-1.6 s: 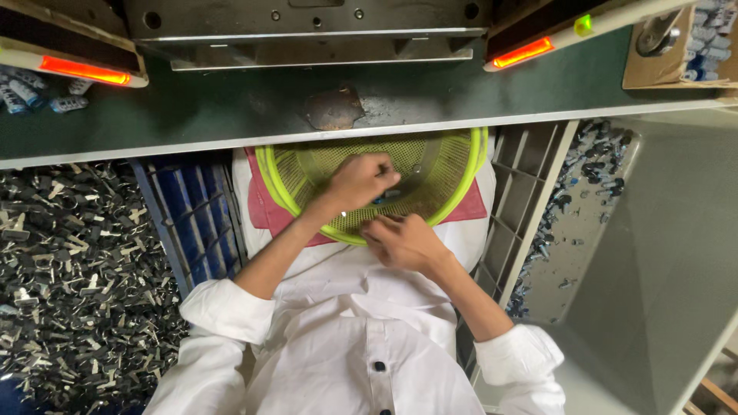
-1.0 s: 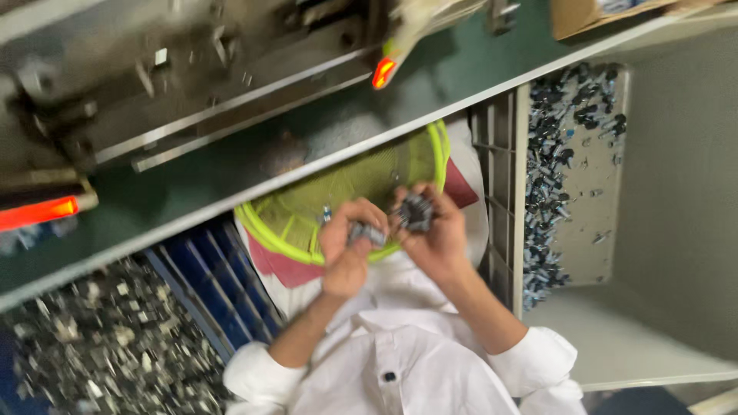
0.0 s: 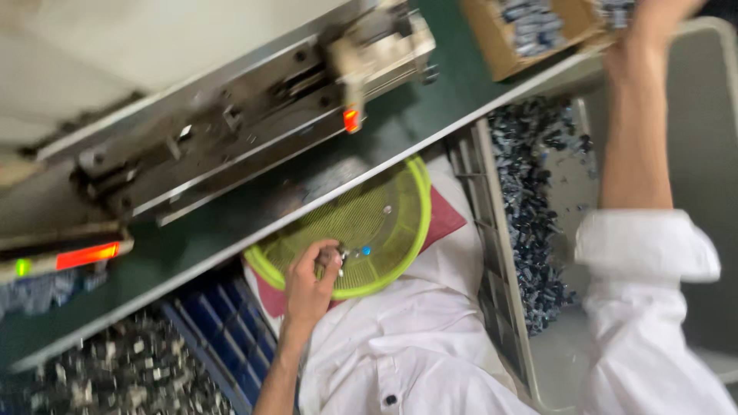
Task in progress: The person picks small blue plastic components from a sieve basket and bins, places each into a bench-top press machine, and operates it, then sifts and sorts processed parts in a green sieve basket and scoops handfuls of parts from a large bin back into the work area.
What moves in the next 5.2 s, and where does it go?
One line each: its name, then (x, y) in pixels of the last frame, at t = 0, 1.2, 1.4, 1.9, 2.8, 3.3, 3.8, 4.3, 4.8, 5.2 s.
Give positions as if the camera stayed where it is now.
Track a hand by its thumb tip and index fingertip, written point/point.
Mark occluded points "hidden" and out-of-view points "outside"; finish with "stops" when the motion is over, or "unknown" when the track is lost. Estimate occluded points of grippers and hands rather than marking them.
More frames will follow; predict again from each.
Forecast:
green sieve basket: (340, 217) (389, 256) (412, 254) (441, 226) outside outside (676, 207) (352, 221) (342, 230) (342, 230)
small bunch of keyed cylinders: hidden (375, 207) (375, 207) (482, 176) (518, 247) (390, 258) (270, 298) (278, 312) (306, 298) (354, 253)
left hand: (336, 257)/(333, 243) (359, 361)/(358, 340) (369, 320)/(377, 312) (474, 191)/(463, 152) (526, 263)/(496, 264) (403, 262)/(391, 241) (257, 291)/(287, 293) (260, 309)/(289, 296) (293, 292)/(310, 275) (360, 267)/(357, 257)
right hand: outside (474, 267)/(463, 246) (491, 297)/(484, 264) (499, 303)/(507, 270) outside outside outside (439, 213)/(433, 196) (424, 226)/(443, 205) (359, 264)/(350, 234)

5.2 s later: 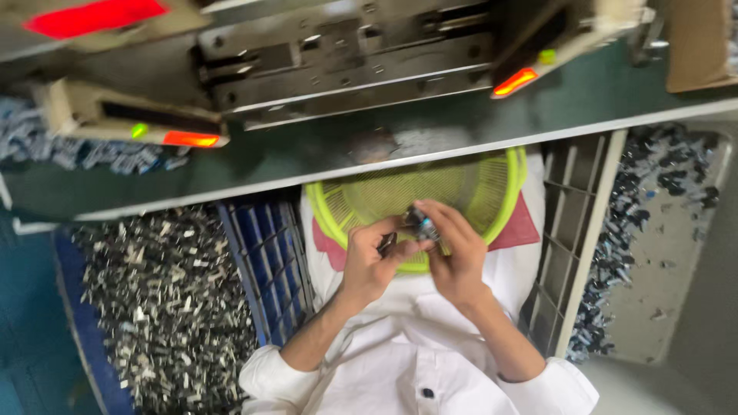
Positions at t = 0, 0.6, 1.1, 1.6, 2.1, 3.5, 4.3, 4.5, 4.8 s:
small bunch of keyed cylinders: (417, 225) (428, 209) hidden hidden hidden hidden hidden hidden hidden
blue-tipped gray cylinder: hidden hidden (412, 217) (417, 221) (450, 207) (392, 217) (403, 217) (414, 188) hidden
black-headed key: hidden hidden (389, 222) (394, 225) (188, 274) hidden hidden hidden hidden
black-headed key: hidden hidden hidden hidden hidden (380, 224) (374, 239) (374, 258) (359, 221)
left hand: (417, 241)/(415, 229) (365, 237)/(370, 232) (409, 227)/(400, 217) (399, 230)/(392, 221) (204, 260)/(199, 255) (382, 243)/(374, 205) (373, 234)/(372, 226) (366, 239)/(370, 235) (375, 227)/(369, 217)
right hand: (415, 236)/(419, 204) (442, 213)/(433, 206) (415, 230)/(415, 211) (426, 222)/(441, 213) (448, 207)/(452, 194) (416, 218)/(406, 204) (417, 218)/(432, 208) (414, 194)/(438, 181) (418, 48)/(411, 42)

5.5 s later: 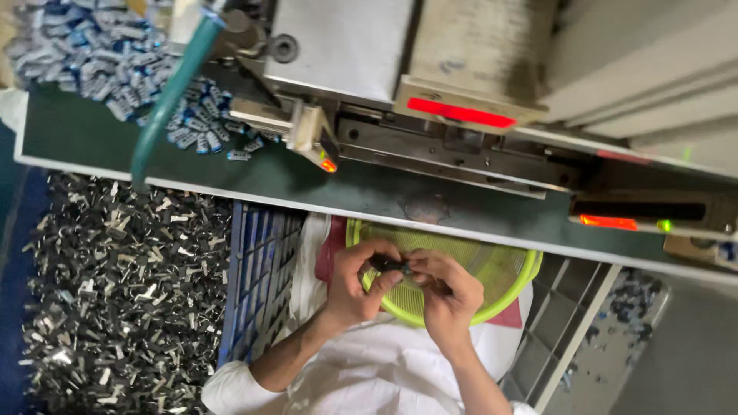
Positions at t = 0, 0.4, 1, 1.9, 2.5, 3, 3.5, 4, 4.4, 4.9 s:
blue-tipped gray cylinder: (404, 269) (421, 263) (466, 130) hidden hidden hidden hidden hidden hidden hidden
blue-tipped gray cylinder: hidden hidden hidden hidden (396, 282) (411, 279) (418, 316) (416, 319) (412, 323) (413, 327)
left hand: (406, 273)/(398, 258) (376, 311)/(385, 289) (168, 50)/(181, 44) (191, 48)/(191, 42) (367, 252)/(376, 243) (231, 70)/(189, 1) (387, 339)/(400, 313) (402, 325)/(408, 316) (396, 335)/(403, 324) (405, 331)/(401, 326)
right hand: (424, 273)/(422, 263) (427, 263)/(436, 260) (490, 139)/(481, 126) (429, 264)/(421, 255) (390, 285)/(395, 269) (425, 278)/(419, 263) (408, 312)/(418, 297) (406, 316)/(418, 305) (404, 319)/(414, 308) (399, 325)/(411, 309)

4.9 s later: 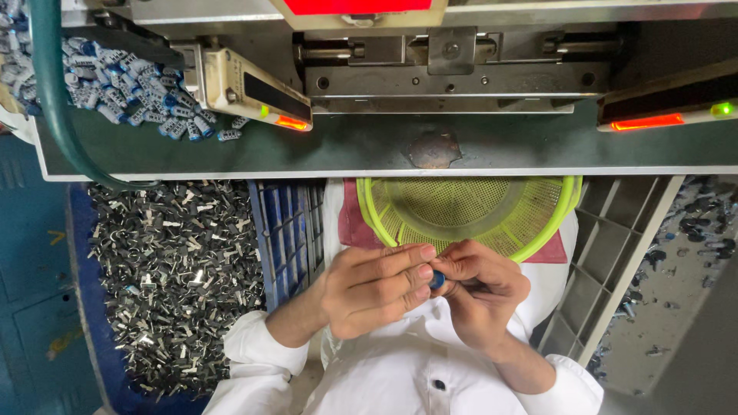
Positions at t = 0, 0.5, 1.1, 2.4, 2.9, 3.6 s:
blue-tipped gray cylinder: (436, 279) (432, 277) (445, 238) hidden hidden hidden
left hand: (426, 284)/(418, 281) (414, 283)/(412, 278) (165, 134)/(139, 118) outside unknown
right hand: (424, 279)/(432, 261) (439, 270)/(431, 258) (452, 230)/(455, 226) (282, 149)/(271, 153) (446, 266)/(451, 273) (453, 283)/(457, 257)

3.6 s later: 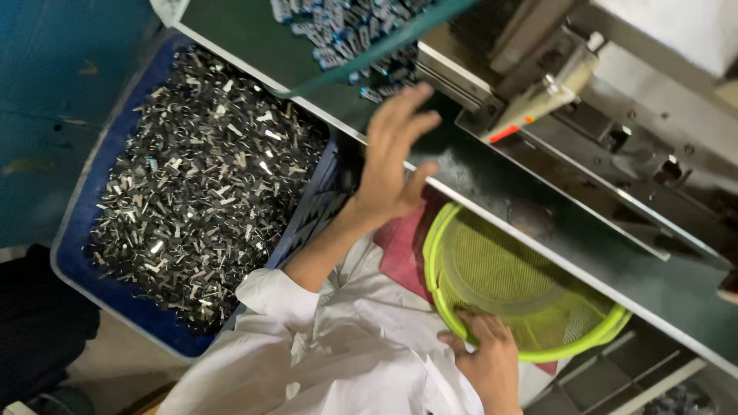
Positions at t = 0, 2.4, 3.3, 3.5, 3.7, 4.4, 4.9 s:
large handful of gray and black parts: hidden hidden hidden hidden hidden outside (516, 404)
left hand: (432, 159)/(427, 114) (445, 232)/(460, 191) outside (515, 406)/outside (479, 392)/(506, 407) (479, 354)/(523, 391) (491, 361)/(544, 392)
right hand: (444, 334)/(462, 313) outside outside outside/(459, 410) outside/(459, 412) outside/(471, 408) outside/(506, 389)

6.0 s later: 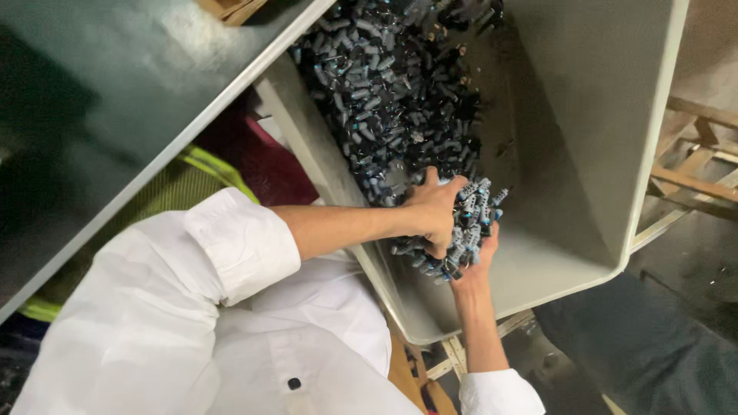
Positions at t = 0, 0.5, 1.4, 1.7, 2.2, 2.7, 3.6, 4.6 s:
large handful of gray and black parts: (461, 228) (510, 213) (192, 257) (164, 237) stops
large handful of gray and black parts: hidden hidden hidden hidden hidden hidden (416, 67) (425, 227)
left hand: (432, 256)/(461, 181) (482, 257)/(496, 152) (223, 281)/(153, 230) (198, 259)/(114, 212) (286, 267)/(291, 228) (407, 73)/(441, 12) (380, 104)/(422, 35) (383, 221)/(429, 180)
right hand: (488, 214)/(461, 198) (558, 182)/(523, 165) (239, 195)/(233, 171) (227, 245)/(235, 190) (418, 185)/(479, 177) (414, 156)/(486, 158) (383, 101)/(437, 40) (381, 237)/(445, 221)

